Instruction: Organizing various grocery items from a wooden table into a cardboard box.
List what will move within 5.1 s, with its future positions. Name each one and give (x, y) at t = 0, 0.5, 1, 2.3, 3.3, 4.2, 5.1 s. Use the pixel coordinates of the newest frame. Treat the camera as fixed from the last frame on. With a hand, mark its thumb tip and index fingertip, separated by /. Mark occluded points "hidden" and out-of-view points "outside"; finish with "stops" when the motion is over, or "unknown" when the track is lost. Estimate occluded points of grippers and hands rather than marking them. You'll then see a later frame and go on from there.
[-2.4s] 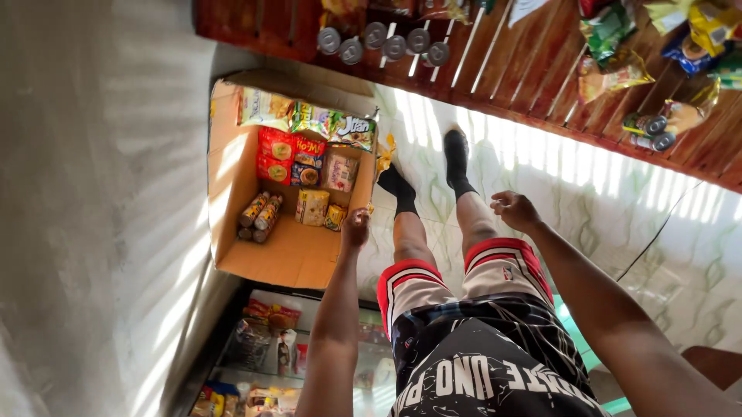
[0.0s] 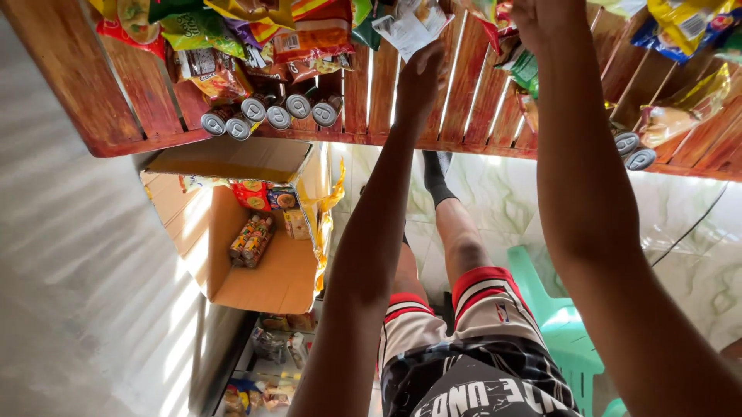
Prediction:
strip of yellow-green Knorr seasoning sachets: (487, 9) (458, 38) (430, 217) outside outside outside outside
left hand: (441, 50)/(443, 39) (407, 47)/(416, 57) (437, 255)/(400, 190) outside outside outside outside
right hand: outside/(543, 1) (498, 39)/(508, 50) (463, 216)/(463, 185) outside outside outside outside

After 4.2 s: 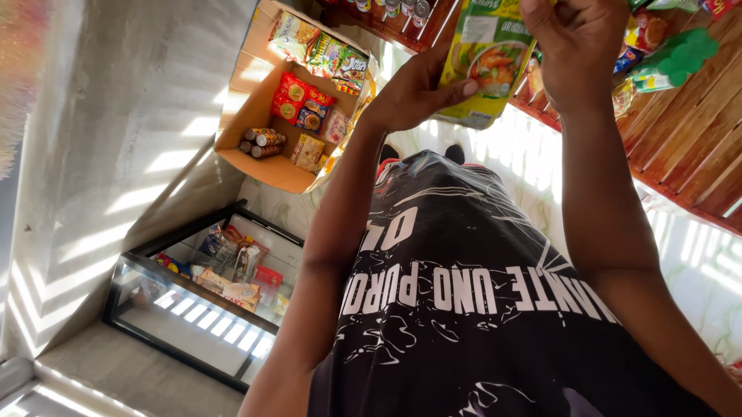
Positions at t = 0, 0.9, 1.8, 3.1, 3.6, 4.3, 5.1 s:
strip of yellow-green Knorr seasoning sachets: (487, 60) (482, 56) (484, 62) (478, 65) (485, 71) (484, 86) (467, 55)
left hand: (477, 87)/(484, 51) (463, 82)/(471, 43) (461, 71)/(476, 67) (474, 105)/(471, 47) (477, 112)/(472, 46) (475, 115)/(478, 72) (455, 73)/(459, 49)
right hand: (526, 0)/(529, 12) (482, 78)/(485, 50) (515, 21)/(528, 16) (540, 40)/(523, 11) (525, 21)/(524, 14) (478, 30)/(484, 23) (475, 71)/(472, 68)

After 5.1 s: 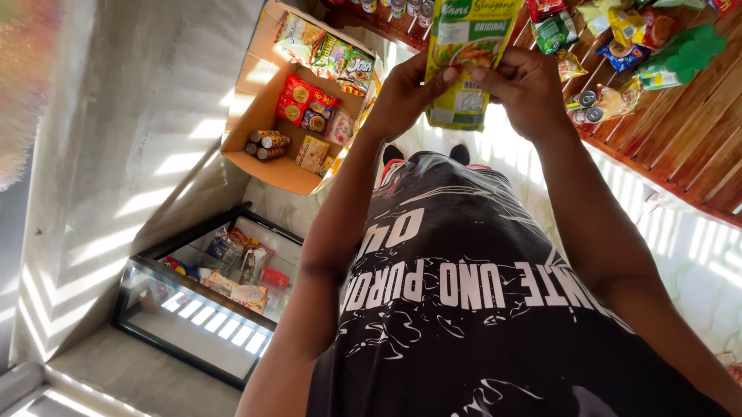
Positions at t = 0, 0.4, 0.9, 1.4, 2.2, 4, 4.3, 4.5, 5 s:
strip of yellow-green Knorr seasoning sachets: (466, 60) (470, 70) (486, 66) (477, 83) (477, 97) (484, 81) (479, 70) (468, 74) (486, 68)
left hand: (454, 78)/(459, 55) (451, 85)/(455, 76) (464, 76)/(476, 81) (468, 96)/(475, 70) (465, 116)/(474, 57) (483, 85)/(477, 63) (477, 70)/(472, 57) (465, 57)/(467, 41) (469, 98)/(474, 45)
right hand: (474, 76)/(472, 72) (474, 94)/(472, 81) (507, 48)/(511, 45) (509, 40)/(511, 40) (512, 49)/(506, 56) unknown

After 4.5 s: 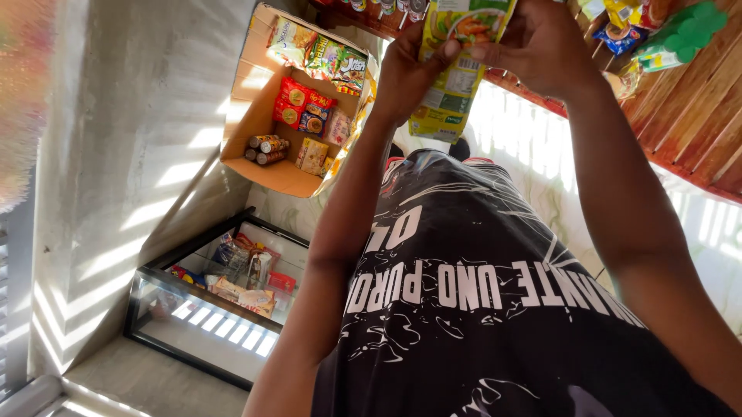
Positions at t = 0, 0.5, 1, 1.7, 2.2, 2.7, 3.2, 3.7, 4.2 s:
strip of yellow-green Knorr seasoning sachets: (459, 60) (478, 53) (485, 60) (478, 77) (479, 67) (476, 78) (482, 72) (470, 65) (474, 64)
left hand: (455, 43)/(457, 27) (463, 85)/(465, 30) (457, 82)/(462, 23) (469, 83)/(467, 24) (466, 87)/(455, 23) (467, 98)/(453, 33) (469, 81)/(458, 31) (454, 61)/(458, 34) (452, 58)/(464, 52)
right hand: (480, 56)/(482, 22) (509, 19)/(522, 2) (545, 18)/(529, 12) (530, 19)/(522, 16) (548, 13)/outside (531, 22)/(501, 2) (548, 5)/outside (484, 58)/(497, 26) (480, 56)/(502, 16)

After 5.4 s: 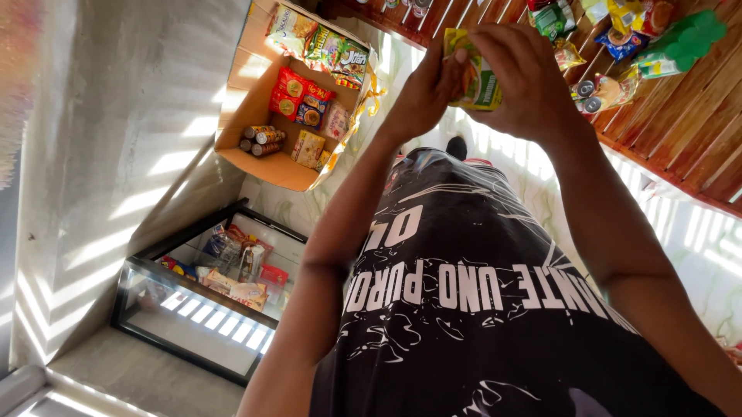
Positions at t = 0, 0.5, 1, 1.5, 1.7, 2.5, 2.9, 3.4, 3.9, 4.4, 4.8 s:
strip of yellow-green Knorr seasoning sachets: (473, 72) (471, 77) (482, 75) (466, 68) (470, 70) (464, 68) (457, 69) (433, 79) (445, 88) (435, 95) (432, 100)
left hand: (459, 61)/(459, 39) (443, 51)/(448, 47) (444, 45)/(456, 50) (417, 31)/(434, 51) (425, 37)/(440, 51) (418, 38)/(427, 38) (417, 50)/(421, 59) (397, 76)/(422, 66) (414, 85)/(419, 65) (403, 77)/(403, 79) (394, 79)/(404, 80)
right hand: (466, 111)/(474, 42) (494, 88)/(488, 60) (503, 63)/(496, 49) (473, 92)/(471, 93) (476, 87)/(476, 83) (466, 92)/(469, 69) (469, 84)/(464, 66) (450, 97)/(450, 81) (472, 78)/(479, 43) (459, 65)/(450, 65) (443, 61)/(449, 75)

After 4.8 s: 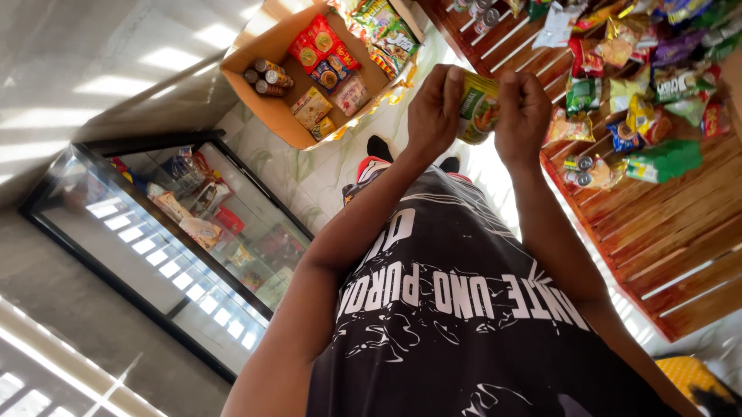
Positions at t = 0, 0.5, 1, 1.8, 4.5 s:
strip of yellow-green Knorr seasoning sachets: (477, 108) (427, 138) (346, 163) (335, 89) (370, 114)
left hand: (455, 70)/(460, 77) (398, 106)/(414, 112) (316, 154)/(334, 162) (331, 92)/(326, 92) (366, 117)/(367, 117)
right hand: (503, 76)/(500, 92) (444, 105)/(442, 120) (336, 165)/(348, 158) (333, 86)/(336, 81) unknown

